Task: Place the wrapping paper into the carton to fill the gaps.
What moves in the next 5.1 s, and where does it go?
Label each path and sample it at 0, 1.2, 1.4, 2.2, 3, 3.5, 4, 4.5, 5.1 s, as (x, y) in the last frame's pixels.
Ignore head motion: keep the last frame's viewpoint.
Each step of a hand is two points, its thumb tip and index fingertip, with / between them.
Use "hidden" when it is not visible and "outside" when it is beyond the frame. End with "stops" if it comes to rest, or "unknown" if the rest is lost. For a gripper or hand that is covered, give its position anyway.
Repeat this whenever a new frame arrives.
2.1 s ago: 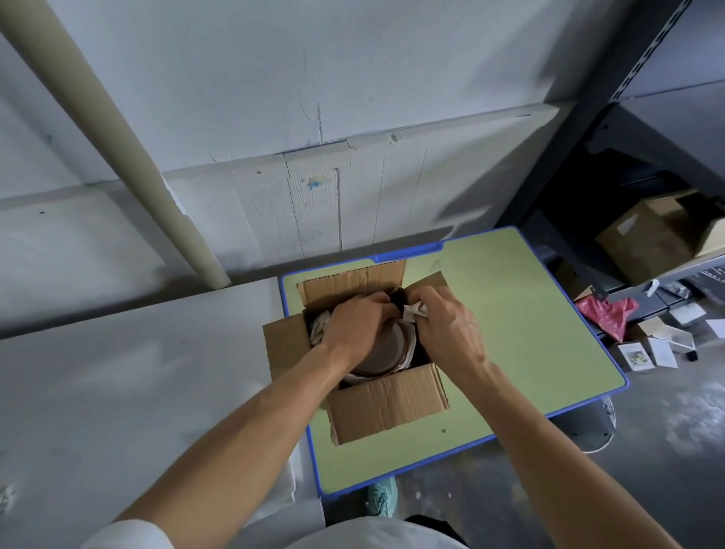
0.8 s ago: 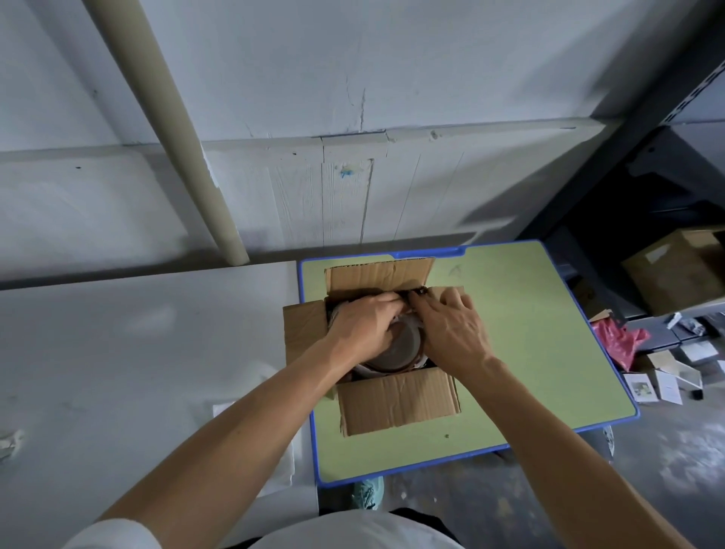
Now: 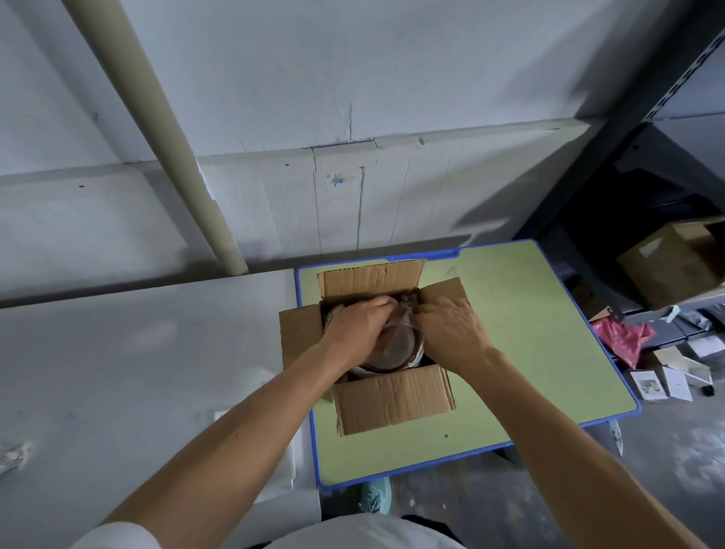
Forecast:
crumpled white paper wad: hidden (437, 331) (441, 332) (433, 347) (425, 340) (419, 350) (420, 360) (419, 360) (425, 358)
left hand: (392, 328)/(397, 311) (445, 344)/(436, 291) (439, 351)/(436, 311) (423, 352)/(427, 352) (419, 337)/(410, 354) (413, 343)/(412, 348) (405, 352)/(404, 355) (414, 351)/(413, 354) (417, 350)/(411, 358)
right hand: (423, 331)/(416, 330) (455, 340)/(460, 320) (443, 348)/(448, 321) (430, 357)/(432, 339) (432, 340)/(435, 334) (442, 362)/(437, 357) (423, 367)/(415, 371) (421, 367)/(420, 366) (463, 356)/(421, 349)

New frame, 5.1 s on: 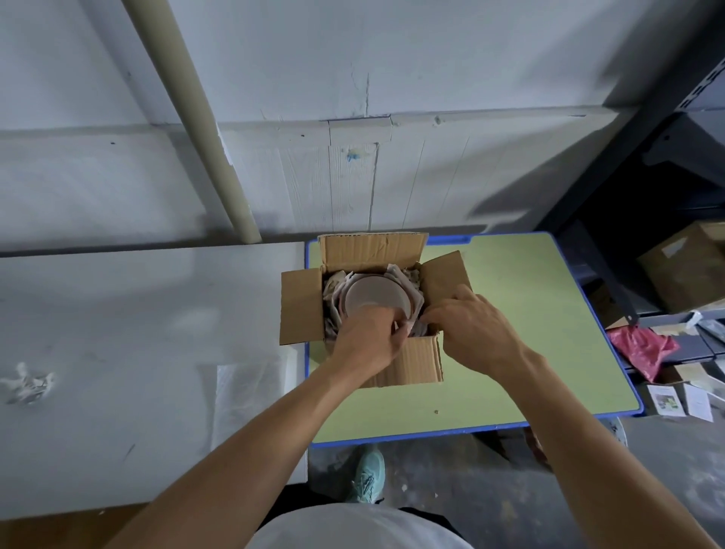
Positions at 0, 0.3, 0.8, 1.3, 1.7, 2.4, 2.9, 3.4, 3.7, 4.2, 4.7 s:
crumpled off-white paper ball: (29, 385) (29, 385) (29, 385) (29, 385) (88, 384) (210, 325) (336, 298) (411, 291) (433, 291) (437, 301) (426, 309)
left hand: (410, 317)/(403, 326) (363, 318)/(361, 322) (191, 330)/(193, 319) (47, 401)/(34, 375) (72, 395)/(75, 379) (204, 311)/(207, 315) (300, 305)/(305, 292) (331, 325)/(333, 297) (338, 325)/(343, 304) (418, 344)/(419, 323) (412, 342)/(410, 322)
right hand: (454, 327)/(414, 319) (415, 309)/(396, 294) (233, 316)/(214, 309) (133, 378)/(120, 365) (160, 374)/(152, 360) (187, 341)/(205, 315) (338, 307)/(323, 284) (407, 294)/(404, 277) (436, 298)/(427, 281) (430, 311)/(434, 291) (422, 319)/(428, 299)

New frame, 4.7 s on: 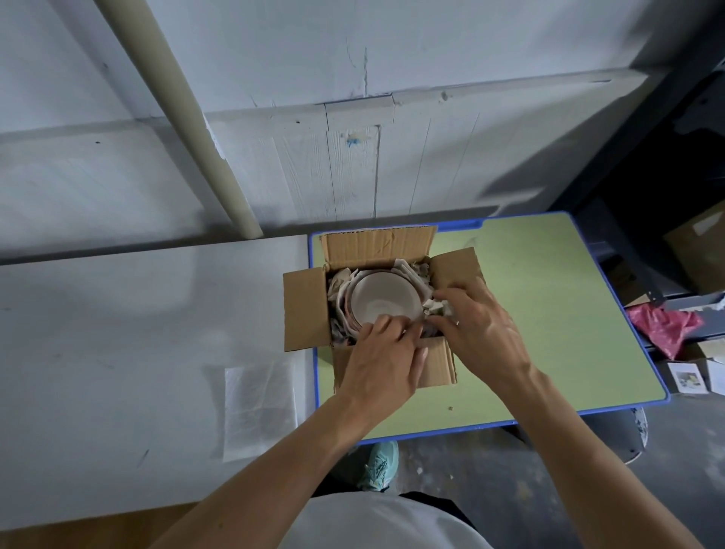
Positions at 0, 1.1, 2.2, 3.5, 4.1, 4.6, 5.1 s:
crumpled off-white paper ball: (437, 308) (428, 319) (428, 317) (469, 293) (416, 312) (356, 321) (375, 315)
left hand: (423, 344)/(420, 322) (350, 338)/(357, 335) (352, 322)/(356, 283) (359, 363)/(342, 350) (353, 354)/(345, 347) (345, 311)/(356, 307) (343, 314)/(356, 305)
right hand: (433, 319)/(439, 297) (432, 325)/(430, 312) (431, 321)/(428, 307) (473, 296)/(470, 281) (415, 319)/(412, 301) (358, 321)/(361, 308) (372, 320)/(374, 306)

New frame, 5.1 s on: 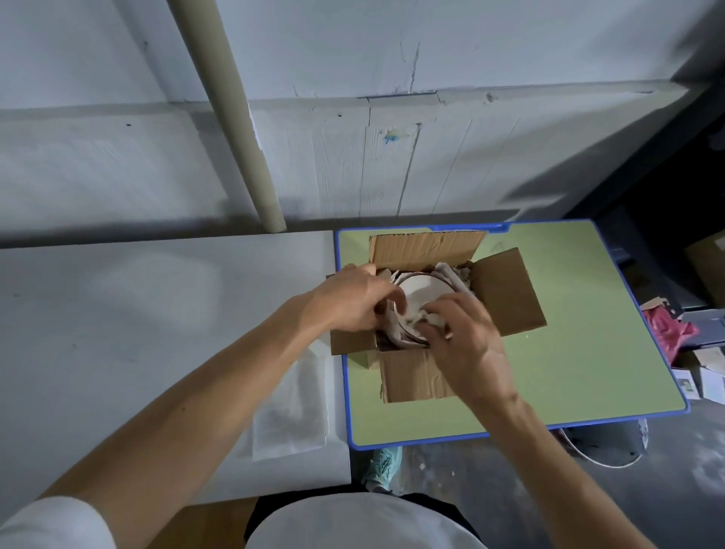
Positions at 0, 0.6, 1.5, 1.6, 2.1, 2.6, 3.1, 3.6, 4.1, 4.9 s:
crumpled off-white paper ball: (428, 321) (388, 335) (388, 332) (389, 332) (389, 340) stops
left hand: (392, 318)/(404, 309) (376, 296)/(401, 307) (395, 312)/(401, 309) (391, 315)/(399, 310) (388, 343)/(389, 334) (387, 354)/(384, 344) (411, 349)/(404, 321) (389, 323)/(386, 294) (401, 310)/(382, 289) (260, 362)/(258, 325)
right hand: (423, 326)/(427, 312) (392, 338)/(395, 329) (391, 369)/(381, 346) (399, 375)/(384, 346) (422, 375)/(398, 345) (420, 365)/(401, 345) (449, 364)/(452, 342) (423, 340)/(421, 325) (424, 341)/(424, 324) (291, 384)/(278, 364)

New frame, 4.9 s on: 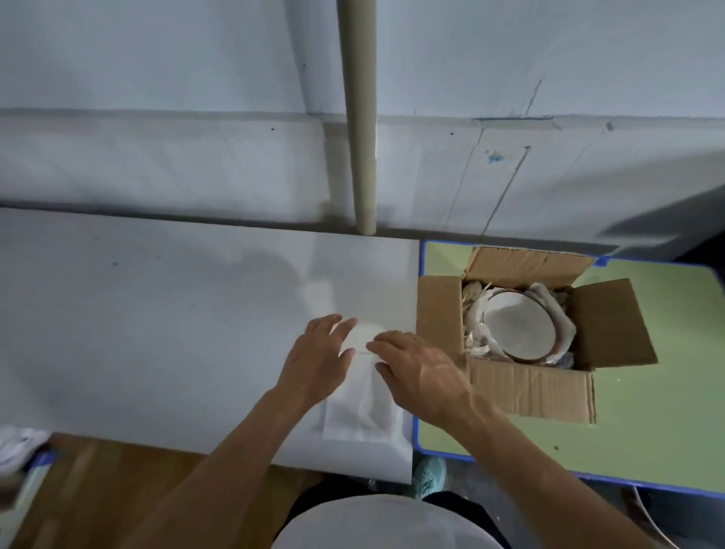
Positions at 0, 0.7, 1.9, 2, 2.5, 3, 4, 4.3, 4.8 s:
white bubble wrap sheet: (362, 396) (363, 398) (568, 314) (573, 312) (572, 307) (529, 326) stops
left hand: (352, 345)/(352, 312) (357, 391)/(360, 344) (509, 292)/(539, 283) (524, 297)/(544, 286) (542, 247)/(527, 241) (496, 303)/(497, 287) (509, 351)/(508, 285) (510, 350)/(509, 293) (504, 347)/(508, 291)
right hand: (380, 369)/(370, 348) (400, 413)/(379, 399) (621, 345)/(604, 295) (618, 345)/(596, 301) (628, 295)/(625, 261) (573, 349)/(559, 332) (576, 372)/(571, 314) (571, 344)/(555, 292) (557, 361)/(560, 305)

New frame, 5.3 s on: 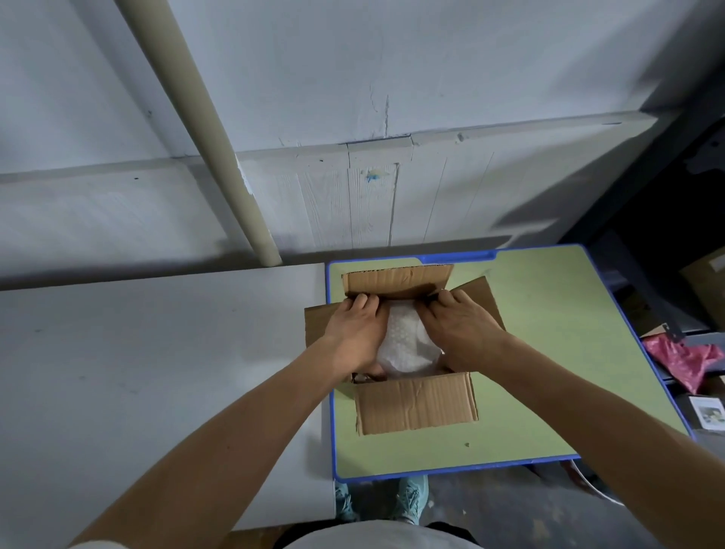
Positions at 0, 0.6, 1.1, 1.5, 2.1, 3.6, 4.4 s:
white bubble wrap sheet: (407, 338) (406, 338) (405, 339) (406, 337) (398, 335) stops
left hand: (390, 365)/(389, 307) (378, 362)/(384, 305) (385, 350)/(383, 301) (380, 342)/(380, 306) (395, 364)/(385, 303) (376, 353)/(366, 304) (365, 357)/(366, 328)
right hand: (443, 345)/(423, 298) (454, 335)/(428, 291) (459, 343)/(448, 317) (450, 349)/(453, 320) (394, 365)/(412, 302) (374, 365)/(375, 308) (385, 356)/(380, 307)

